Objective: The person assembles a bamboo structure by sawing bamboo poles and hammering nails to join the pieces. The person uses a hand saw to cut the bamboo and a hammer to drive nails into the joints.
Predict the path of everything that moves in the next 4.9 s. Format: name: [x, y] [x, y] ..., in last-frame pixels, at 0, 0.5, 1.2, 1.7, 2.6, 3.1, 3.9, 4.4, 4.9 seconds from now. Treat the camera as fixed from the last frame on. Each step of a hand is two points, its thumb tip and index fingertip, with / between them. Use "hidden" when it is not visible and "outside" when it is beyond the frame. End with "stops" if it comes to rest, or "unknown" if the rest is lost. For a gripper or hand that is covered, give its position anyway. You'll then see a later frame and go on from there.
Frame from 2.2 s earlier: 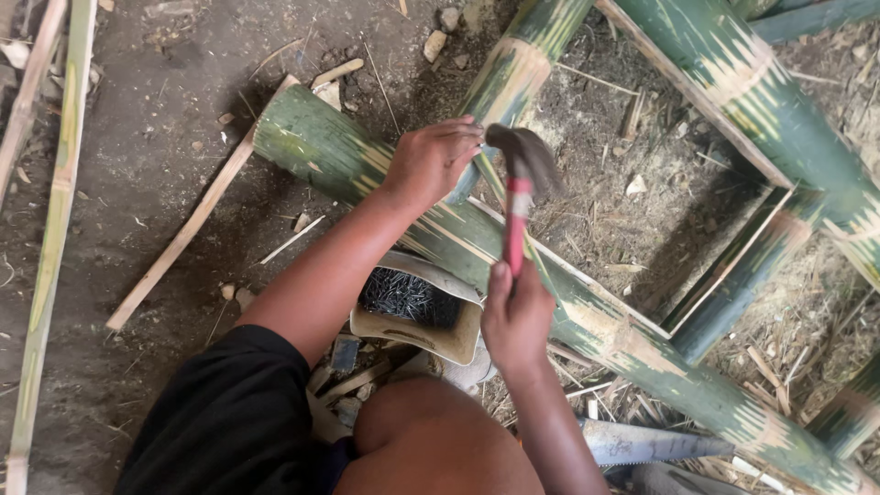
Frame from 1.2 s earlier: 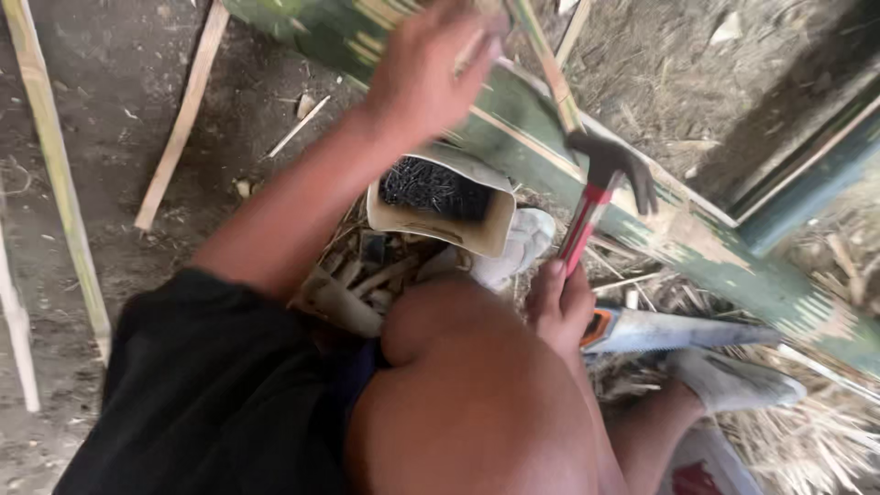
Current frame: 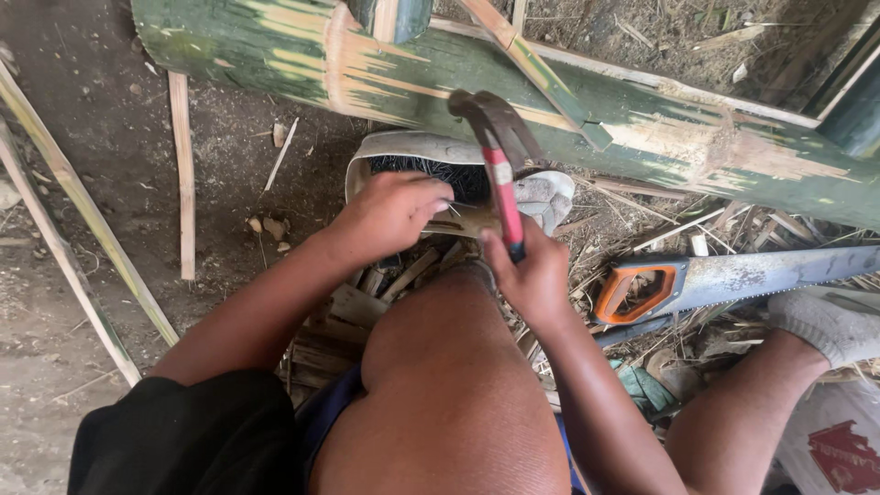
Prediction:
red-handled claw hammer: [502, 186] [549, 164] [565, 80] [568, 80] [579, 82] [665, 233] [644, 304] [558, 168] outside
short thin bamboo strip: [523, 55] [523, 55] [484, 76] [489, 72] [490, 70] [497, 83] [501, 83] [491, 76] outside
small metal nail: [454, 210] [480, 163] [531, 71] [526, 81] [524, 98] [526, 94] hidden hidden hidden
left hand: [442, 206]/[449, 197] [429, 197]/[413, 185] [510, 85]/[527, 68] [517, 87]/[524, 76] [521, 102]/[523, 86] [523, 100]/[527, 89] [519, 105]/[526, 95] [513, 96]/[529, 82] outside
right hand: [488, 232]/[506, 220] [524, 214]/[533, 207] [548, 136]/[572, 118] [554, 135]/[578, 116] [561, 158]/[575, 140] [591, 280]/[587, 274] [577, 296]/[570, 286] [560, 233]/[565, 242] outside

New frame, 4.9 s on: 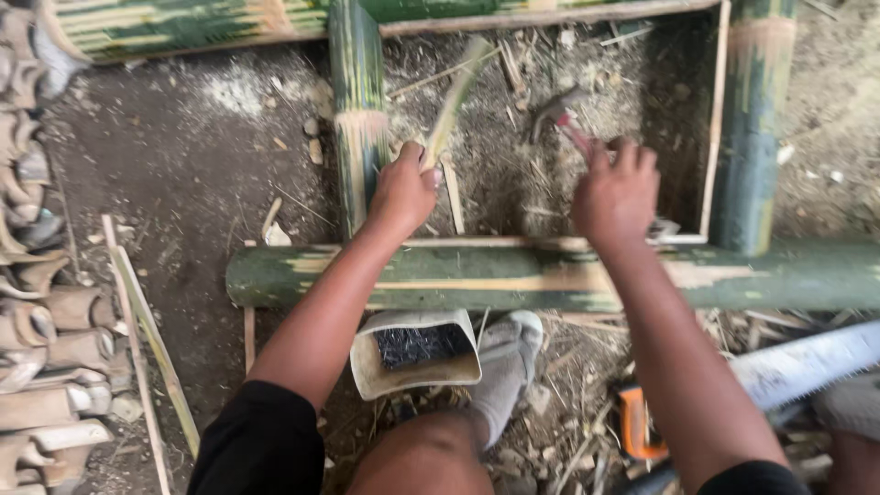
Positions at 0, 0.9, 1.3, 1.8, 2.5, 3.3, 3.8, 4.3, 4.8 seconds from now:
red-handled claw hammer: [580, 140] [593, 145] [591, 142] [589, 138] [448, 99] [466, 98] [436, 92] [443, 100] [446, 83]
short thin bamboo strip: [443, 127] [401, 138] [409, 132] [409, 129] [408, 130] [402, 126] [400, 120] [396, 126] [393, 127]
left hand: [435, 174]/[420, 158] [387, 147]/[400, 83] [400, 144]/[408, 86] [398, 141]/[405, 89] [399, 140]/[405, 83] [400, 130]/[396, 86] [396, 140]/[397, 91] [394, 137]/[394, 94] [400, 143]/[395, 95]
right hand: [585, 179]/[593, 151] [419, 198]/[430, 188] [594, 175]/[621, 161] [604, 177]/[626, 168] [438, 123]/[435, 141] [456, 124]/[448, 138] [427, 126]/[422, 145] [432, 129]/[431, 139] [440, 119]/[447, 141]

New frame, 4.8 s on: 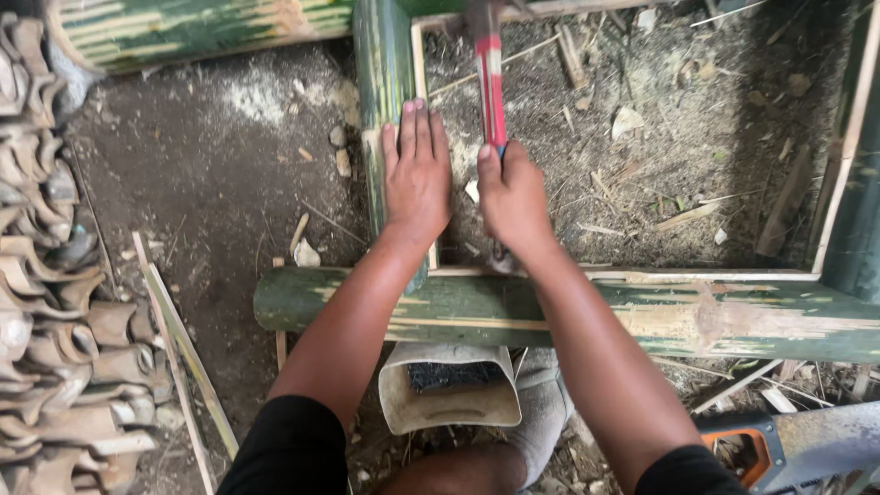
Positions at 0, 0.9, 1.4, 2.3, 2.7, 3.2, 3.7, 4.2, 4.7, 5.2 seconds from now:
red-handled claw hammer: [494, 103] [465, 79] [465, 74] [486, 124] [520, 129] [546, 132] [532, 137] [560, 145] [466, 141] [513, 183]
left hand: [435, 163]/[429, 108] [440, 152]/[430, 105] [435, 156]/[429, 106] [432, 105]/[406, 21] [427, 91]/[410, 19] [427, 100]/[405, 24] [433, 114]/[410, 32] [433, 118]/[404, 44] stops
right hand: [484, 142]/[491, 165] [481, 114]/[503, 116] [485, 116]/[506, 119] [481, 147]/[475, 168] [506, 154]/[492, 166] [514, 155]/[509, 167] [509, 163]/[497, 179] [521, 161]/[506, 176] [449, 171]/[445, 189] [494, 208]/[490, 231]

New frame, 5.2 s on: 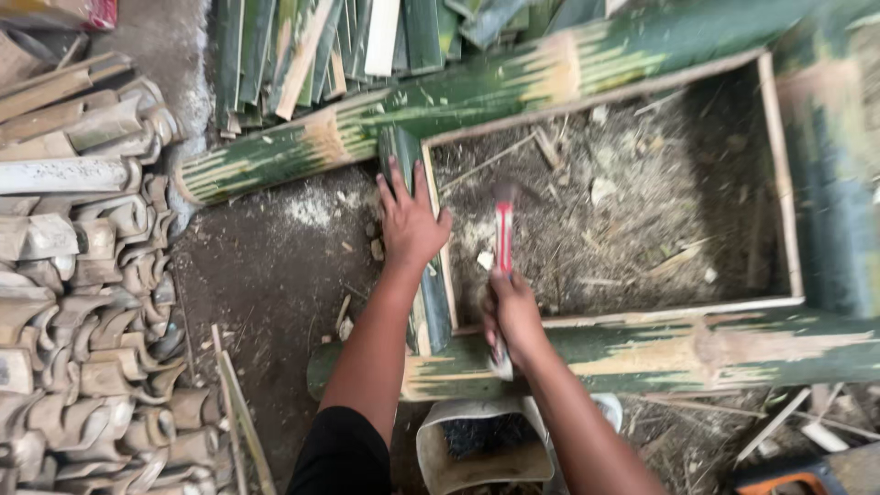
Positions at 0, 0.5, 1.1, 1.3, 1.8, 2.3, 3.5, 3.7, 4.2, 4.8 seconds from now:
red-handled claw hammer: [505, 250] [541, 385] [513, 382] [519, 378] [569, 368] [532, 363] [505, 378] [502, 368] [529, 366] [565, 388]
left hand: [445, 211]/[416, 164] [452, 319]/[457, 292] [450, 311]/[459, 291] [442, 309]/[455, 284] [443, 310]/[457, 284] [441, 312]/[454, 286] stops
right hand: [497, 273]/[496, 292] [542, 426]/[543, 441] [513, 423]/[524, 429] [515, 410]/[505, 422] [550, 383]/[537, 398] [518, 401]/[511, 411] [496, 414]/[505, 422] [501, 414]/[515, 418] [524, 430]/[512, 415] [540, 427]/[511, 431]

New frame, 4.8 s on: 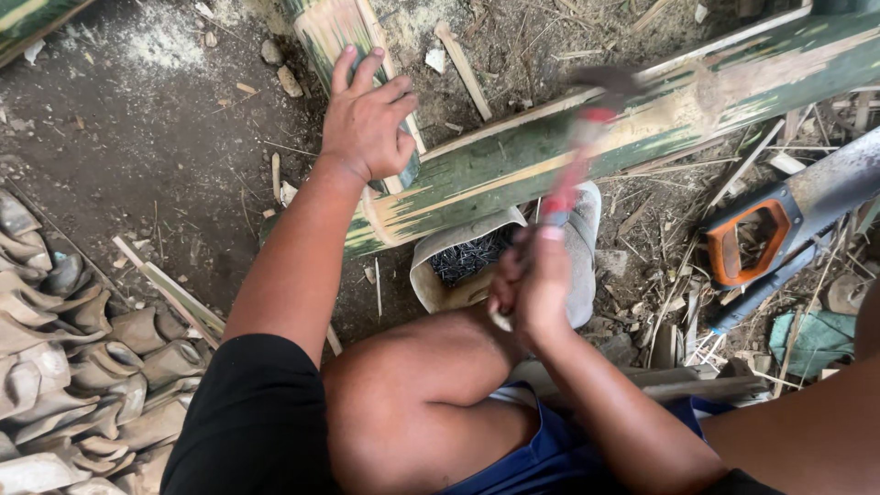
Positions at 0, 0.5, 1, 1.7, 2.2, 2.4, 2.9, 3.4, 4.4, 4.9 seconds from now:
red-handled claw hammer: [571, 176] [484, 186] [576, 181] [599, 173] [503, 175] [541, 166] [572, 47] [471, 51] [471, 73] [470, 72]
short thin bamboo strip: [380, 44] [376, 35] [375, 44] [376, 39] [380, 38] [378, 38] [372, 31] [370, 34] [368, 33] [362, 28]
left hand: [400, 136]/[410, 106] [399, 129]/[409, 95] [399, 135]/[409, 102] [401, 131]/[410, 98] [400, 132]/[412, 100] [399, 133]/[411, 101] [403, 136]/[408, 95] [400, 133]/[409, 93] [401, 140]/[408, 96] [409, 162]/[410, 118]
right hand: [550, 223]/[515, 239] [502, 231]/[479, 259] [555, 225]/[519, 239] [573, 212]/[540, 228] [528, 214]/[511, 244] [552, 210]/[530, 238] [565, 99]/[532, 121] [505, 101]/[485, 129] [514, 102]/[490, 130] [481, 115]/[461, 142]

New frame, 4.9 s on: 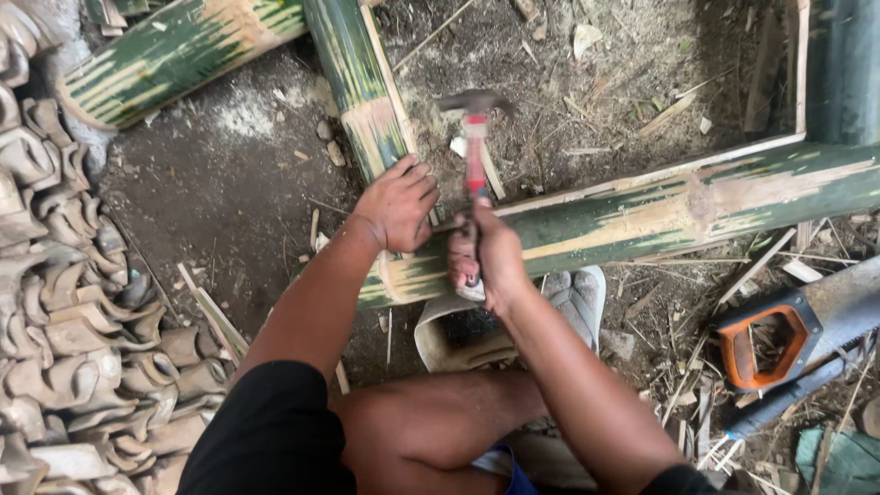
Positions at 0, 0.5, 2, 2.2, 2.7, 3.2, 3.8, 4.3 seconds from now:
red-handled claw hammer: [474, 168] [516, 167] [496, 186] [502, 184] [443, 66] [603, 239] [625, 241] [592, 279]
short thin bamboo strip: [401, 113] [404, 114] [407, 126] [407, 127] [412, 132] [409, 141] [434, 211] [434, 211]
left hand: [423, 231]/[429, 193] [424, 227]/[433, 191] [411, 217]/[426, 167] [413, 218]/[427, 166] [414, 219]/[422, 173] [423, 216]/[432, 179] [490, 309]/[489, 283] [492, 315]/[499, 308]
right hand: [481, 203]/[462, 224] [493, 208]/[467, 222] [547, 220]/[538, 180] [561, 202]/[566, 171] [596, 129]/[593, 113] [604, 301]/[632, 288] [616, 299]/[633, 283] [578, 354]/[588, 346]

